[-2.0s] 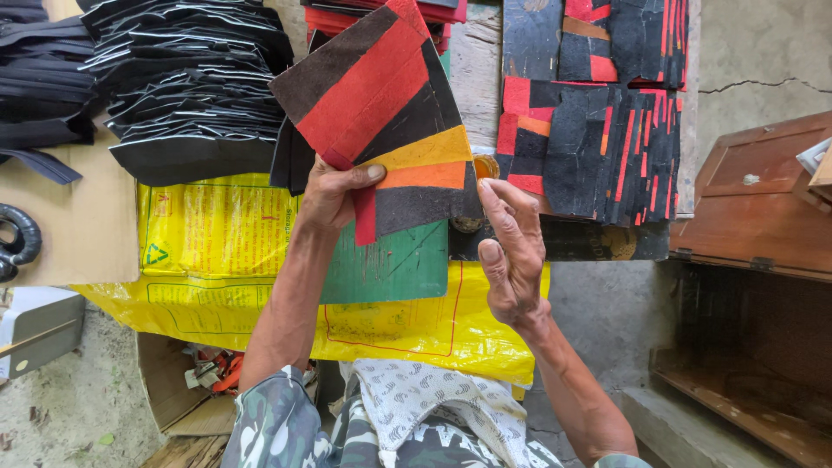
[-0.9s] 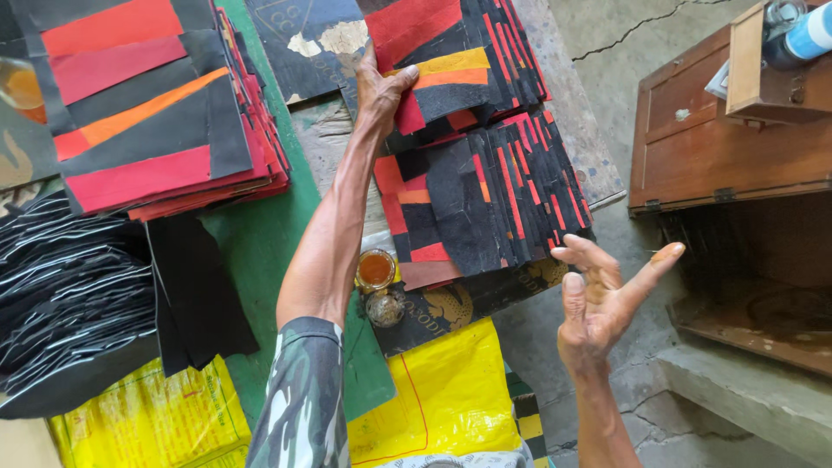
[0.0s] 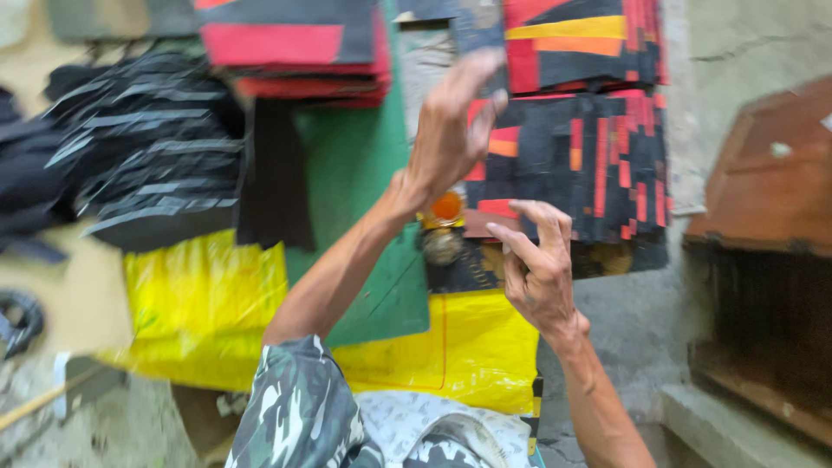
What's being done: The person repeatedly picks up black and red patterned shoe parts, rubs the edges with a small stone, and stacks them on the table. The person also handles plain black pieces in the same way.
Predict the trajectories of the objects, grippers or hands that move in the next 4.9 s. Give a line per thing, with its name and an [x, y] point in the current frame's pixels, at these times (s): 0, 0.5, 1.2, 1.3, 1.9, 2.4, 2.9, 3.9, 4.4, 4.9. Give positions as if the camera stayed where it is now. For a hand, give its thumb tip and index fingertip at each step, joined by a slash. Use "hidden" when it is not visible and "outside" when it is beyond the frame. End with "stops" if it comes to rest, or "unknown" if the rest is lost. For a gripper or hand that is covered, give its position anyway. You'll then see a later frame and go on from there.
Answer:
plain black shoe piece: [276, 175] [281, 171] [303, 162] [307, 163] [306, 162] [306, 234] [439, 262] [436, 266] [433, 269] [422, 253]
left hand: [494, 104]/[493, 64] [245, 208]/[235, 194] [295, 144]/[268, 110] [296, 133]/[260, 91] [286, 130]/[271, 110] [276, 217]/[287, 203] [417, 254]/[420, 216] [438, 267]/[429, 216] [434, 269]/[429, 216] [424, 251]/[413, 198]
right hand: [512, 246]/[497, 226] [475, 216]/[459, 207] [476, 215]/[458, 207] [475, 214]/[459, 205] [474, 219]/[460, 206] [475, 214]/[460, 205] [468, 226]/[481, 180] [467, 237]/[467, 196] [466, 238]/[465, 194] [443, 276]/[440, 235]

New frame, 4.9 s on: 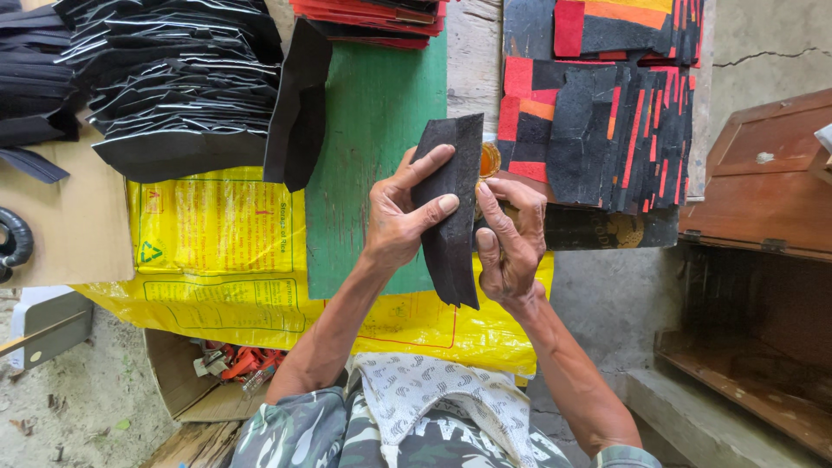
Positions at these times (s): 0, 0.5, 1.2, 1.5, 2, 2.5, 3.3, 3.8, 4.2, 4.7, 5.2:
plain black shoe piece: [449, 211] [446, 203] [422, 191] [421, 181] [426, 171] [441, 162] [436, 139] [431, 136] [427, 134] [434, 135] [470, 159]
left hand: [456, 206]/[450, 151] [454, 197]/[445, 142] [421, 205]/[417, 163] [429, 197]/[425, 158] [443, 206]/[438, 156] [457, 213]/[453, 148] [455, 195]/[444, 122] [451, 188]/[440, 115] [447, 182]/[435, 111] [451, 182]/[441, 114] [471, 207]/[481, 138]
right hand: [481, 229]/[480, 188] [486, 244]/[478, 195] [502, 182]/[480, 165] [503, 186]/[493, 181] [505, 181]/[492, 179] [481, 194]/[483, 156] [479, 234]/[482, 178] [478, 230]/[468, 196] [490, 238]/[467, 224] [487, 219]/[470, 196] [516, 184]/[511, 148]

